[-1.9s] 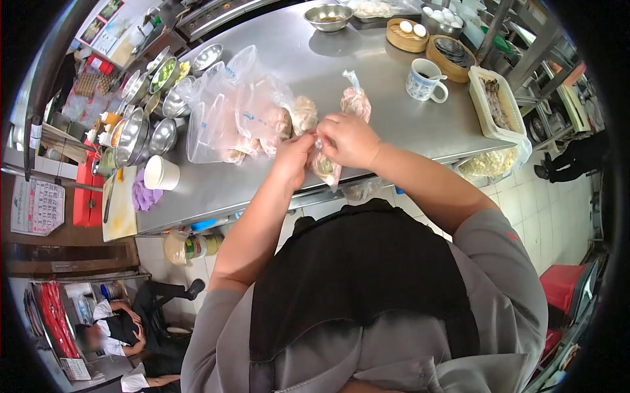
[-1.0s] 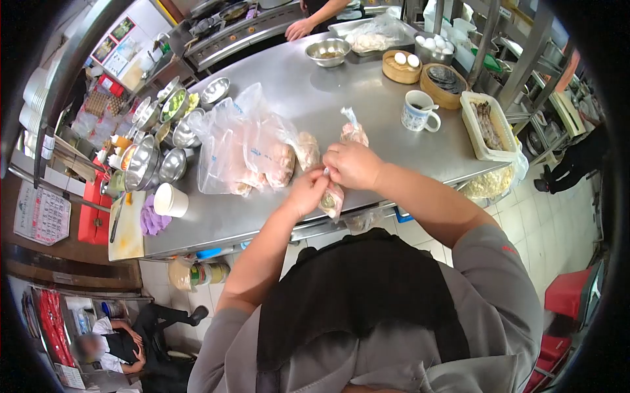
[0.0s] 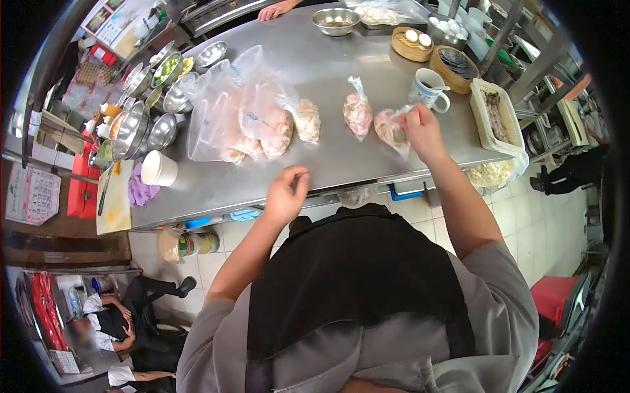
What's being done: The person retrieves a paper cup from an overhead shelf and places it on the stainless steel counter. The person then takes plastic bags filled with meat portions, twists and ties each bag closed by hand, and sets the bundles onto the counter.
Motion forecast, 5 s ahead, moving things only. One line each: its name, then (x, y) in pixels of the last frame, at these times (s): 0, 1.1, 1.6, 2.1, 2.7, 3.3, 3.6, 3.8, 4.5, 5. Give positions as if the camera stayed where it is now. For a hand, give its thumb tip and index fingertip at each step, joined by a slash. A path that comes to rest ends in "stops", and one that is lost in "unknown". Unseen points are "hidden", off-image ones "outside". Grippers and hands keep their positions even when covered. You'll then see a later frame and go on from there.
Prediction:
clear bag of meat with green bits: (392, 130) (394, 108) stops
clear bag of pale meat scraps: (307, 120) (305, 122) (344, 138) (299, 202) (182, 177) stops
clear bag of pink meat: (275, 132) (275, 132) (275, 132) (275, 132) (275, 132) (274, 133) (281, 137) (279, 137) (295, 127) (312, 135)
left hand: (306, 178)/(303, 172) (258, 168)/(257, 173) (257, 168)/(256, 172) (318, 210)/(308, 172) (172, 186)/(179, 190) (186, 196)/(182, 194) (270, 163)/(247, 139) (293, 148)/(279, 125) (307, 143)/(301, 133) (303, 144)/(300, 138)
right hand: (408, 111)/(403, 115) (294, 115)/(307, 91) (360, 114)/(350, 113) (315, 189)/(301, 185) (309, 176)/(309, 172) (262, 125)/(269, 98) (272, 120)/(268, 117) (265, 145)/(256, 138) (279, 126)/(277, 110) (300, 112)/(304, 121)

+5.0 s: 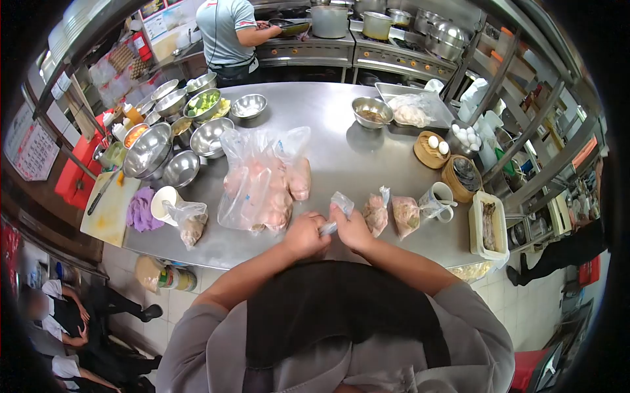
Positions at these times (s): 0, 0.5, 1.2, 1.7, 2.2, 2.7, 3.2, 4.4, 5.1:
clear bag of pink meat: (331, 226) (328, 240) (344, 181) (367, 164) (345, 193) (331, 238) (327, 238) (325, 237) (322, 244)
left hand: (326, 236)/(323, 229) (324, 229)/(325, 225) (327, 149)/(339, 144) (344, 133)/(357, 126) (329, 176)/(334, 180) (327, 230)/(325, 224) (324, 227)/(325, 223) (330, 235)/(336, 224) (328, 232)/(330, 226)
right hand: (332, 208)/(331, 215) (340, 207)/(338, 211) (356, 206)/(366, 162) (375, 172)/(362, 163) (338, 238)/(334, 245) (339, 232)/(343, 228) (336, 221)/(339, 223) (331, 230)/(331, 227) (332, 224)/(332, 222)

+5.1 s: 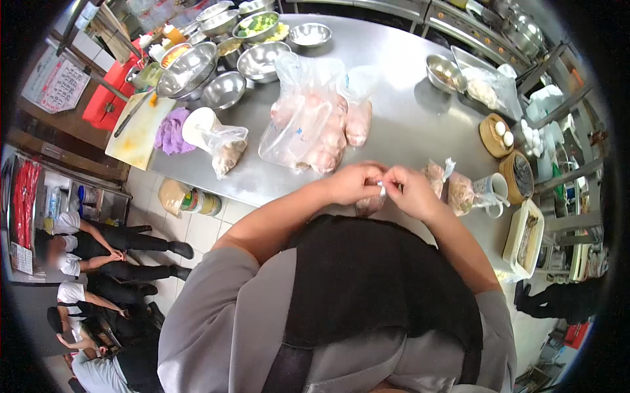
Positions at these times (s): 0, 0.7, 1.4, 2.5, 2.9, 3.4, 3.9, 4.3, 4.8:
clear bag of pink meat: (370, 201) (380, 197) (380, 198) (387, 197) (414, 175) (424, 172) (425, 166) stops
clear bag of pink meat: (327, 147) (327, 147) (327, 147) (327, 147) (327, 147) (324, 148) (362, 175) (363, 175) (373, 172)
left hand: (380, 190)/(383, 185) (384, 174)/(387, 173) (385, 172)/(385, 172) (390, 185)/(388, 184) (304, 169)/(301, 166) (303, 151)/(301, 141) (373, 196)/(369, 166) (365, 193)/(366, 158) (379, 185)/(379, 167)
right hand: (387, 183)/(388, 181) (386, 181)/(390, 177) (391, 183)/(393, 174) (403, 186)/(405, 184) (438, 172)/(442, 162) (411, 195)/(411, 172) (377, 181)/(381, 174) (376, 173)/(376, 160) (387, 164)/(391, 160)

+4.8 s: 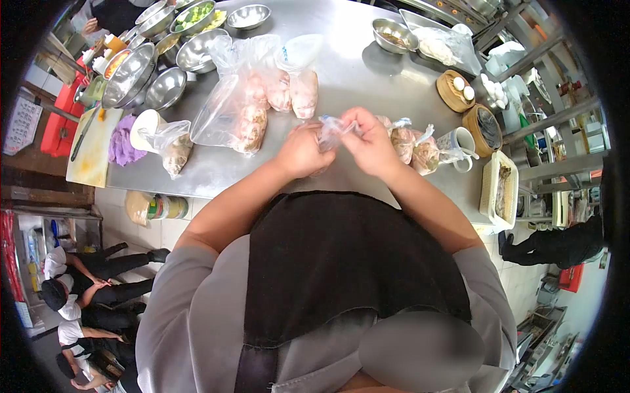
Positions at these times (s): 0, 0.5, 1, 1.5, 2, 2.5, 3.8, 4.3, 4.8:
clear bag of pink meat: (326, 142) (333, 149) (330, 145) (323, 136) (339, 88) (332, 111) (318, 163) stops
left hand: (333, 154)/(331, 136) (331, 153)/(329, 143) (333, 149)/(333, 137) (316, 101)/(328, 106) (317, 50)/(336, 54) (329, 80)/(336, 79) (320, 142)/(328, 145) (331, 164)/(335, 153) (329, 158)/(332, 147)
right hand: (337, 131)/(341, 126) (329, 153)/(330, 126) (365, 110)/(364, 124) (356, 128)/(370, 90) (358, 116)/(389, 66) (339, 166)/(332, 149) (341, 148)/(347, 151) (339, 157)/(341, 155) (325, 157)/(329, 155)

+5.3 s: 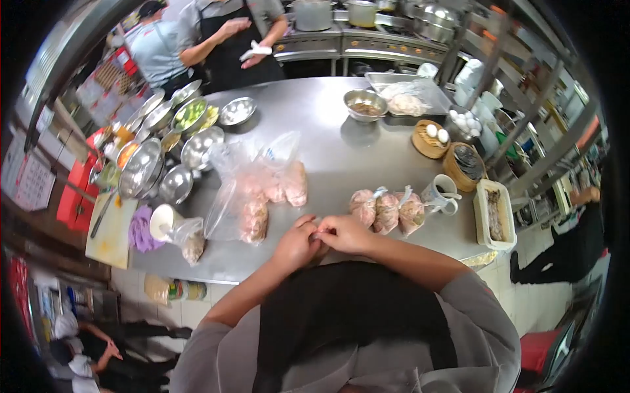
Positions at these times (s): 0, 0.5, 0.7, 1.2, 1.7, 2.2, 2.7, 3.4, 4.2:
clear bag of pink meat: (318, 248) (324, 242) (326, 246) (327, 245) (321, 242) (321, 250) (321, 251) (317, 251) (332, 246)
left hand: (317, 240)/(318, 230) (320, 237)/(318, 233) (321, 239)/(317, 235) (320, 233)/(320, 233) (317, 230)/(317, 229) (318, 236)/(322, 233) (320, 238)/(320, 236) (316, 231)/(321, 229) (329, 239)/(336, 233)
right hand: (319, 235)/(321, 232) (323, 227)/(322, 234) (323, 227)/(325, 236) (325, 229)/(327, 239) (321, 234)/(323, 231) (322, 238)/(325, 234) (323, 239)/(325, 235) (325, 241)/(323, 233) (337, 234)/(339, 229)

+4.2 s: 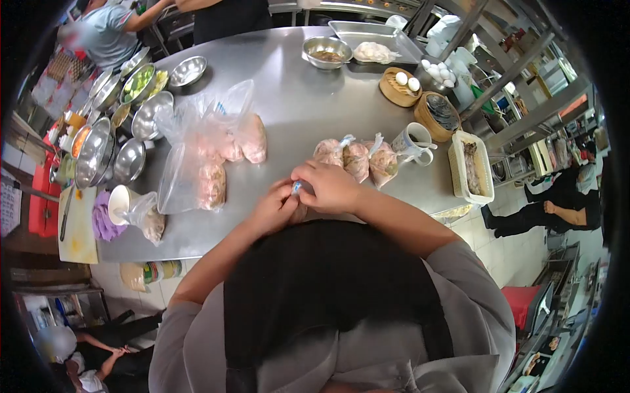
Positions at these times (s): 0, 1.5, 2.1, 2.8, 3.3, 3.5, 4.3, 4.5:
clear bag of pink meat: (298, 203) (332, 160) (349, 127) stops
clear bag of pink meat: (211, 184) (210, 184) (276, 199) (288, 189) (284, 193) (273, 159) (279, 141) (266, 133)
left hand: (294, 197)/(301, 189) (191, 196)/(178, 195) (255, 197)/(245, 170) (288, 175)/(286, 161) (277, 170)/(283, 167) (249, 135)/(261, 133) (247, 117)/(262, 110) (236, 110)/(253, 100)
right hand: (302, 191)/(304, 184) (324, 128)/(328, 123) (269, 186)/(267, 180) (273, 152)/(269, 145) (294, 142)/(297, 132) (275, 185)/(275, 138) (295, 147)/(297, 107) (300, 150)/(299, 104)

